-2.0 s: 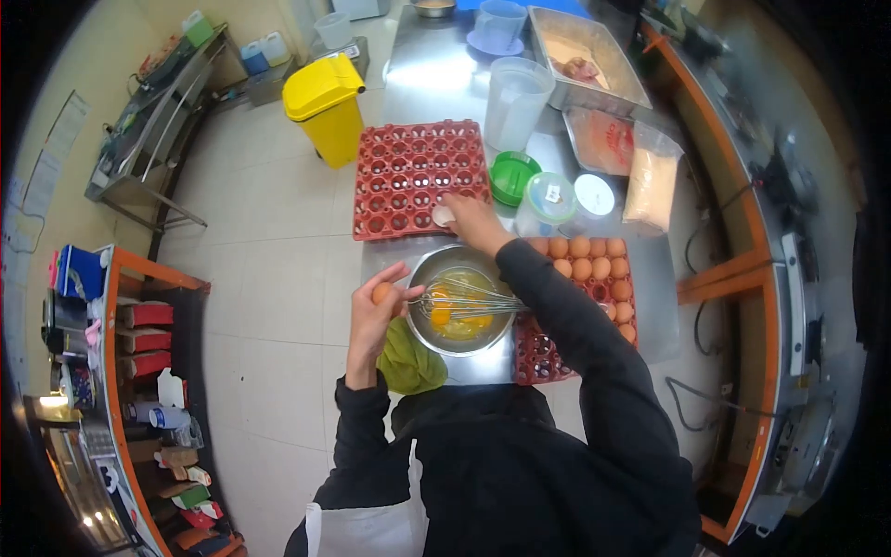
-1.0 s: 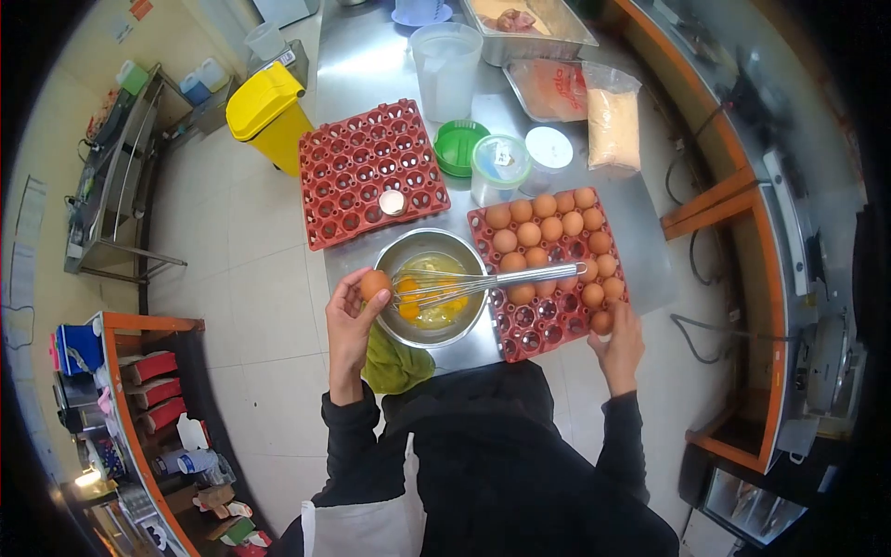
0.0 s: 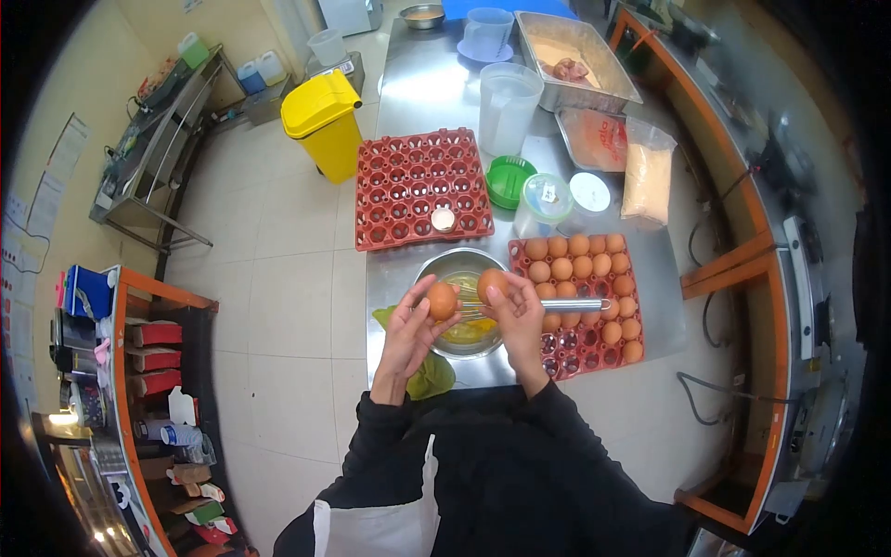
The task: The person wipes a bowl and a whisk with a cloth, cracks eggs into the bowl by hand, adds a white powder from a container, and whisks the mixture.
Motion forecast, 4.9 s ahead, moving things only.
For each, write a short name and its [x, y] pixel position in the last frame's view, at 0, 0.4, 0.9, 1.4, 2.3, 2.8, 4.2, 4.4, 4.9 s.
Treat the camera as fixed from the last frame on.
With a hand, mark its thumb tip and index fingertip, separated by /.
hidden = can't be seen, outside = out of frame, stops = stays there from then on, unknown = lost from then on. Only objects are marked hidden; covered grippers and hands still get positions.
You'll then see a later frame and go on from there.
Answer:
brown egg: [440, 299] [435, 300] [460, 309] [457, 303] [464, 295] [446, 306] [446, 218] [446, 211] [448, 209]
brown egg: [493, 285] [571, 312] [559, 330] [549, 344] stops
left hand: [426, 298]/[438, 278] [439, 308]/[436, 282] [458, 322]/[457, 292] [455, 316]/[452, 285] [458, 308]/[463, 279] [441, 320]/[456, 292] [458, 229]/[457, 202] [456, 225]/[453, 209] [459, 228]/[460, 176]
right hand: [491, 288]/[500, 274] [559, 317]/[578, 298] [507, 339]/[523, 313] [459, 313]/[461, 284] [472, 306]/[469, 280] [491, 307]/[481, 288] [627, 344]/[636, 329] [632, 340]/[640, 326] [639, 353]/[651, 340]

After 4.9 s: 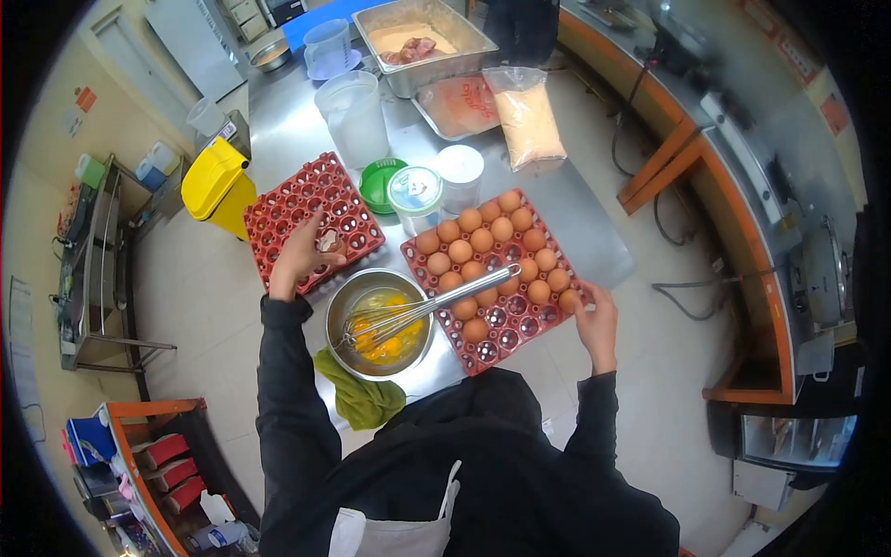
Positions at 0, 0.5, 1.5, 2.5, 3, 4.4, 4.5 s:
brown egg: [475, 330] [482, 327] [337, 332] [352, 322] stops
brown egg: [569, 301] [576, 295] [351, 314] [364, 326] [368, 322] [380, 315] [379, 318]
left hand: [340, 257]/[323, 208] [479, 341]/[485, 329] [336, 339]/[334, 320] [362, 334]/[345, 306] [369, 332]/[352, 303] [354, 339]/[353, 311] [352, 341]/[353, 312]
right hand: [575, 301]/[583, 283] [572, 298]/[582, 285] [362, 323]/[377, 293] [358, 333]/[358, 305] [361, 330]/[359, 302] [382, 323]/[365, 303] [385, 322]/[362, 304]

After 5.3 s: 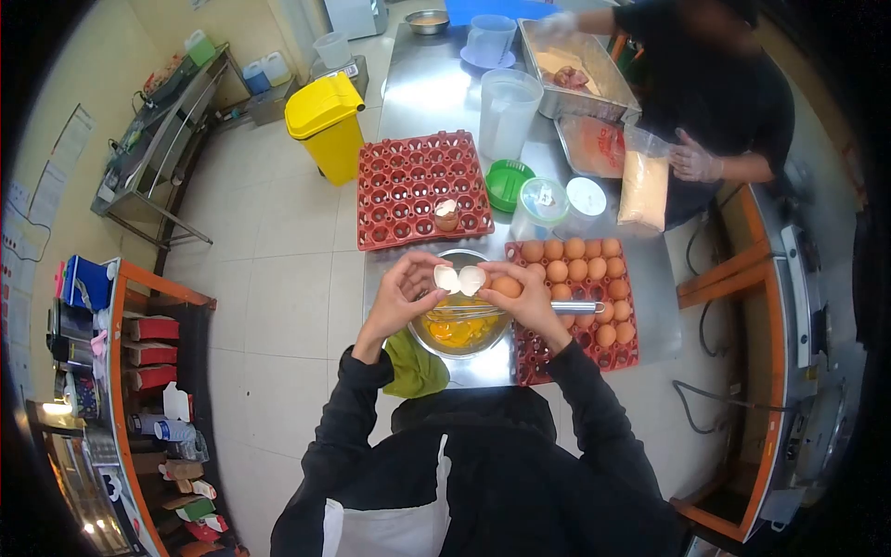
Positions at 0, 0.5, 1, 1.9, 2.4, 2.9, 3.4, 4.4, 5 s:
brown egg: [458, 280] [452, 266] [449, 211] stops
brown egg: [507, 287] [490, 286] [545, 304] [575, 326] [529, 295] [491, 274] [481, 288] [481, 299] [486, 296]
brown egg: [532, 249] [532, 249] [532, 249] [555, 250] [455, 267] [431, 284] [448, 288] [455, 294] [448, 288]
left hand: [444, 294]/[441, 263] [449, 282]/[444, 252] [447, 218]/[448, 196] [533, 255]/[546, 250] [461, 278]/[459, 260] [432, 294]/[432, 276] [435, 291]/[451, 279] [455, 306]/[449, 283] [439, 308]/[446, 277]
right hand: [480, 295]/[479, 267] [469, 289]/[466, 255] [522, 300]/[529, 273] [571, 333]/[579, 309] [535, 305]/[533, 279] [479, 287]/[501, 260] [474, 296]/[487, 271] [461, 305]/[465, 281] [477, 301]/[468, 271]

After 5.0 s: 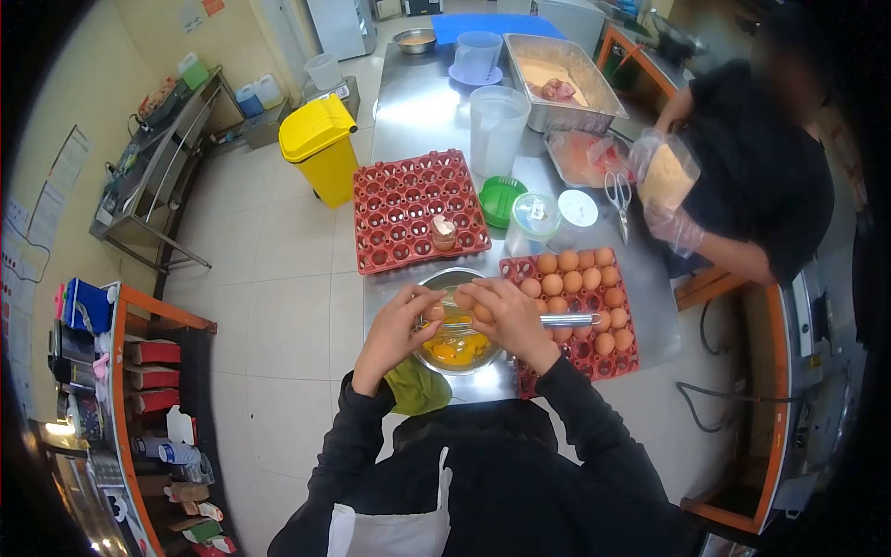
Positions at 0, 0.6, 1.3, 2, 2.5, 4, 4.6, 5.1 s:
brown egg: [483, 312] [486, 323] [542, 336] [596, 336] [543, 298] [478, 315] [471, 310] [478, 315]
brown egg: [445, 306] [458, 297] [447, 222] stops
brown egg: [530, 287] [530, 287] [530, 287] [535, 282] [487, 267] [452, 311] [449, 308] [442, 310]
left hand: [438, 326]/[443, 296] [459, 314]/[453, 283] [450, 236]/[447, 213] [523, 297]/[540, 293] [486, 275]/[489, 253] [458, 322]/[446, 303] [457, 322]/[446, 301] [438, 322]/[442, 300]
right hand: [475, 317]/[464, 289] [475, 309]/[468, 290] [523, 334]/[531, 301] [593, 343]/[600, 325] [540, 313]/[553, 288] [459, 323]/[463, 298] [455, 319]/[462, 296] [471, 327]/[461, 297]

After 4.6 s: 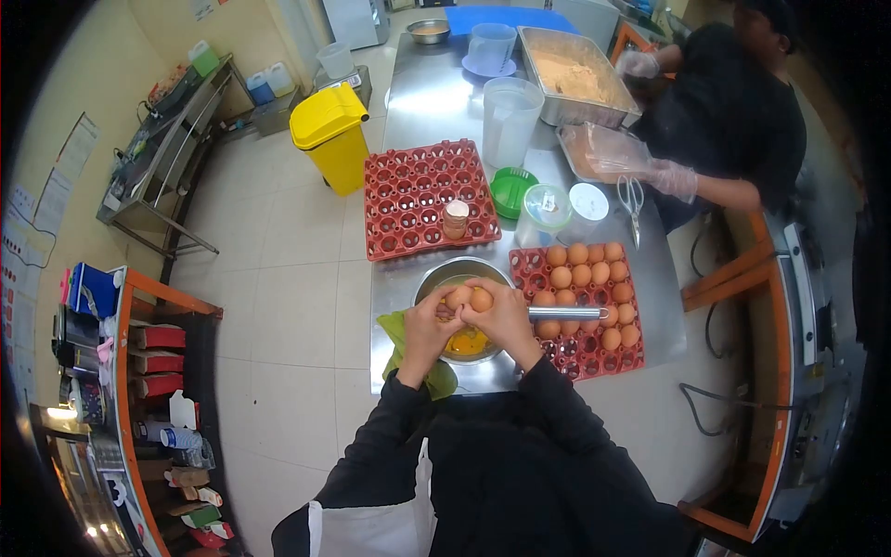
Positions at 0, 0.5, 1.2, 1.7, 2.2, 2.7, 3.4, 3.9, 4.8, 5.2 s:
brown egg: [480, 299] [487, 305] [504, 302] [506, 305] [532, 337] [572, 331] [595, 340] [579, 324] [498, 284] [499, 291]
brown egg: [458, 297] [451, 298] [457, 295] [460, 270] [453, 210] stops
brown egg: [557, 255] [557, 255] [557, 255] [557, 255] [557, 255] [557, 255] [557, 255] [561, 257] [457, 291] [453, 293]
left hand: [466, 310]/[455, 289] [447, 310]/[451, 288] [452, 312]/[458, 274] [463, 282]/[458, 254] [463, 218]/[462, 199] [482, 213]/[486, 192] [551, 260]/[566, 252] [553, 266]/[568, 259] [468, 306]/[446, 278] [455, 305]/[447, 279]
right hand: [464, 307]/[471, 285] [479, 316]/[470, 286] [490, 311]/[486, 284] [485, 309]/[490, 274] [511, 339]/[523, 304] [559, 338]/[580, 309] [595, 344]/[599, 326] [587, 329]/[580, 308] [490, 297]/[510, 267] [491, 295]/[495, 272]

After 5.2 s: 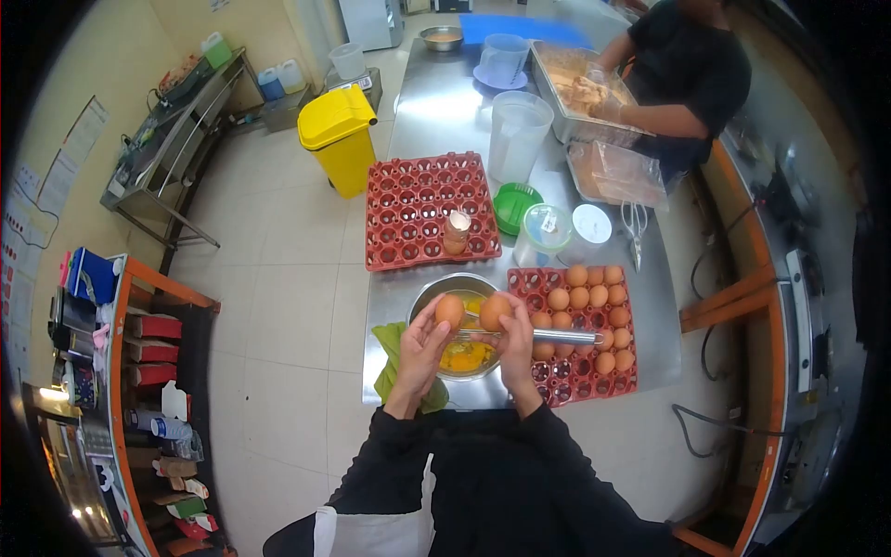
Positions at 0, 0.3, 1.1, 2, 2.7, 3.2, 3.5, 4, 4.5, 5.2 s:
brown egg: [494, 312] [498, 321] [485, 323] [477, 328] [503, 332] [496, 334] [507, 320] [540, 342] [548, 343] [548, 348]
brown egg: [448, 311] [465, 320] [459, 319] [447, 320] [459, 319] [468, 321] [471, 287] [462, 215] [461, 222] [465, 227]
left hand: [450, 324]/[444, 296] [455, 324]/[457, 302] [462, 332]/[457, 307] [442, 330]/[446, 306] [454, 330]/[450, 303] [467, 335]/[466, 299] [472, 303]/[470, 268] [459, 244]/[467, 198] [455, 258]/[469, 209] [457, 262]/[469, 205]
right hand: [487, 316]/[492, 293] [474, 332]/[477, 308] [464, 327]/[471, 307] [470, 335]/[460, 310] [487, 332]/[489, 308] [479, 333]/[482, 310] [488, 320]/[492, 289] [518, 336]/[531, 309] [529, 337]/[542, 310] [528, 342]/[542, 316]

